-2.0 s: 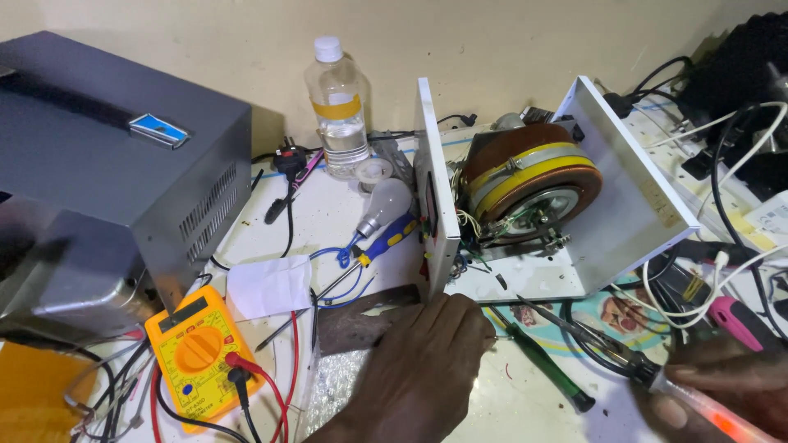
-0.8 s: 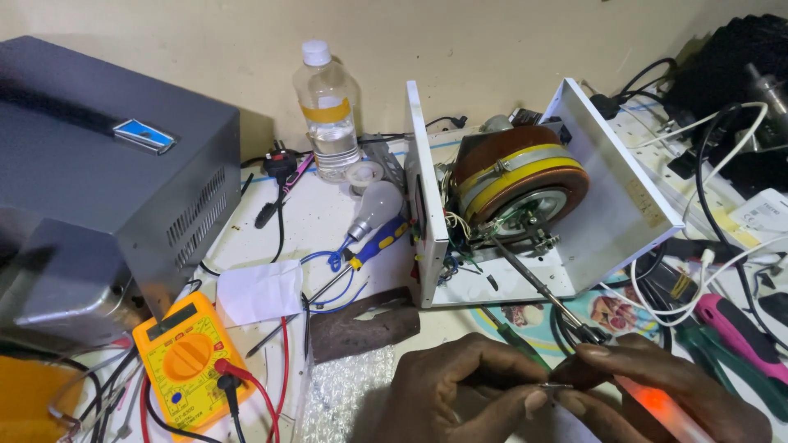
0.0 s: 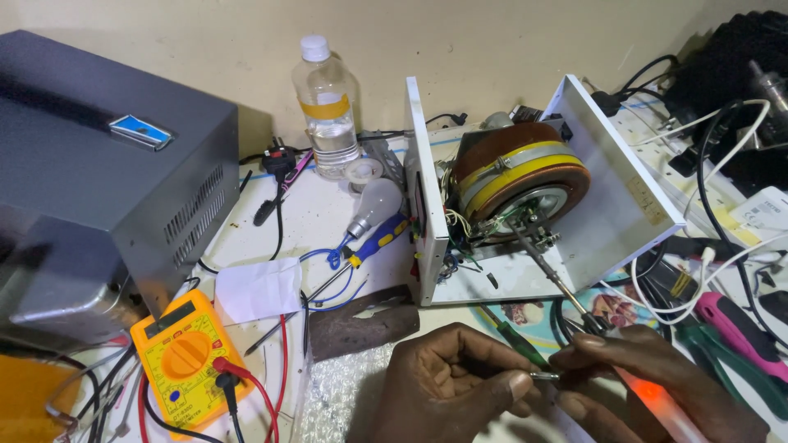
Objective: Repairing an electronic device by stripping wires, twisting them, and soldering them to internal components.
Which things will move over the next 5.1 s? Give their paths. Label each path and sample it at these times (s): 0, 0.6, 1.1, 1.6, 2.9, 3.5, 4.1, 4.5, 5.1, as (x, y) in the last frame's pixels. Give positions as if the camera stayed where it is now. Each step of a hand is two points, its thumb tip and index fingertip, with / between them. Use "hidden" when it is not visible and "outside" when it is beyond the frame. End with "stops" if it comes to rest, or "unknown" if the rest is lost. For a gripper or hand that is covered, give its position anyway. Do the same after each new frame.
soldering iron with glowing orange handle: (598, 330) (710, 390) (678, 408) (673, 407) (680, 393) (678, 375) (676, 380) stops
small glass fuse: (542, 377) (510, 356) (506, 363) (505, 362) (510, 357) (531, 365) (558, 389) (584, 413) (587, 425)
left hand: (527, 380)/(525, 368) (495, 359)/(499, 356) (494, 368)/(498, 366) (494, 365)/(495, 363) (492, 357)/(495, 354) (498, 366)/(490, 359) unknown
right hand: (579, 402)/(576, 328) (748, 375)/(702, 357) (721, 403)/(679, 380) (720, 408)/(676, 382) (730, 413)/(694, 373) (727, 390)/(703, 353) (724, 389)/(700, 360) (723, 391)/(700, 361) (729, 394)/(697, 359)

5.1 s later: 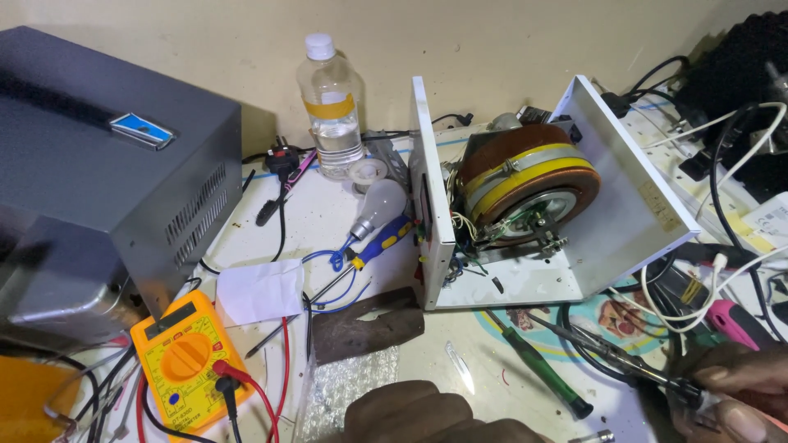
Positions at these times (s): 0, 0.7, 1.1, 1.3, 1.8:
soldering iron with glowing orange handle: (683, 391) (632, 425) (621, 430) (619, 427) (612, 424)
small glass fuse: (593, 438) (475, 366) stops
left hand: (554, 427)/(553, 441) (471, 387)/(465, 359) (477, 373)/(474, 373) (472, 368)/(471, 369) (478, 364)/(470, 367)
right hand: (736, 403)/(704, 367) (654, 431)/(650, 410) (632, 416)/(682, 435) (631, 414)/(688, 432) (648, 412)/(657, 392)

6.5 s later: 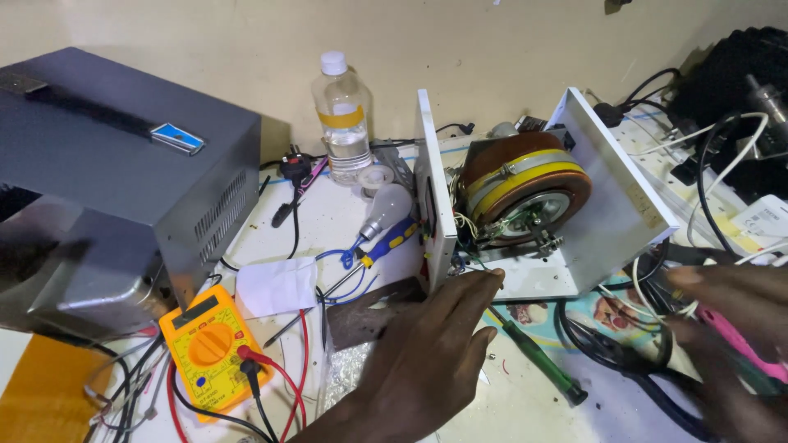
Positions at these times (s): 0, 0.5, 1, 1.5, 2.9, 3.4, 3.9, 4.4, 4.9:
green-handled needle-nose pliers: hidden (702, 346) (702, 346) (702, 346) (702, 346) (730, 328) (761, 308) (562, 311) (542, 325)
short thin piece of wire: hidden (495, 285) (501, 309) (477, 311) (487, 314) (487, 303) (488, 310) (494, 307) (494, 322)
left hand: (488, 332)/(500, 275) (470, 325)/(487, 281) (463, 329)/(496, 308) (461, 313)/(479, 299) (492, 326)/(492, 311) (491, 321)/(488, 307) (497, 323)/(489, 317) (500, 325)/(493, 315) (510, 340)/(505, 326)
right hand: (680, 322)/(682, 273) (493, 327)/(502, 280) (517, 336)/(506, 328) (490, 345)/(488, 335) (696, 370)/(729, 381) unknown

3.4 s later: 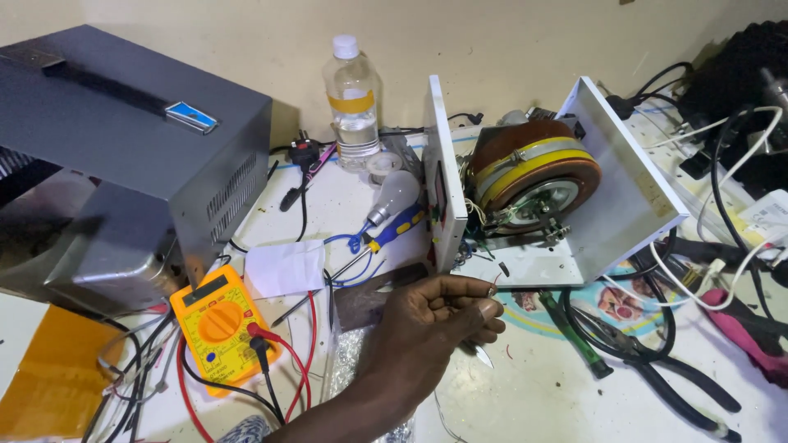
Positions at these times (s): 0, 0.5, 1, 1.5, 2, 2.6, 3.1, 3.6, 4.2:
green-handled needle-nose pliers: (733, 317) (764, 298) (567, 295) (547, 309) (547, 313) (550, 315) (563, 307) (517, 359) (518, 361)
short thin piece of wire: (492, 287) (494, 293) (500, 290) (499, 305) (500, 310) hidden hidden hidden hidden
left hand: (496, 304)/(494, 291) (502, 306)/(495, 300) (505, 307)/(499, 299) (515, 323)/(510, 310) (520, 331)/(517, 315) (519, 326)/(516, 318) (512, 324)/(513, 315) (394, 280)/(405, 282) (384, 265)/(399, 252)

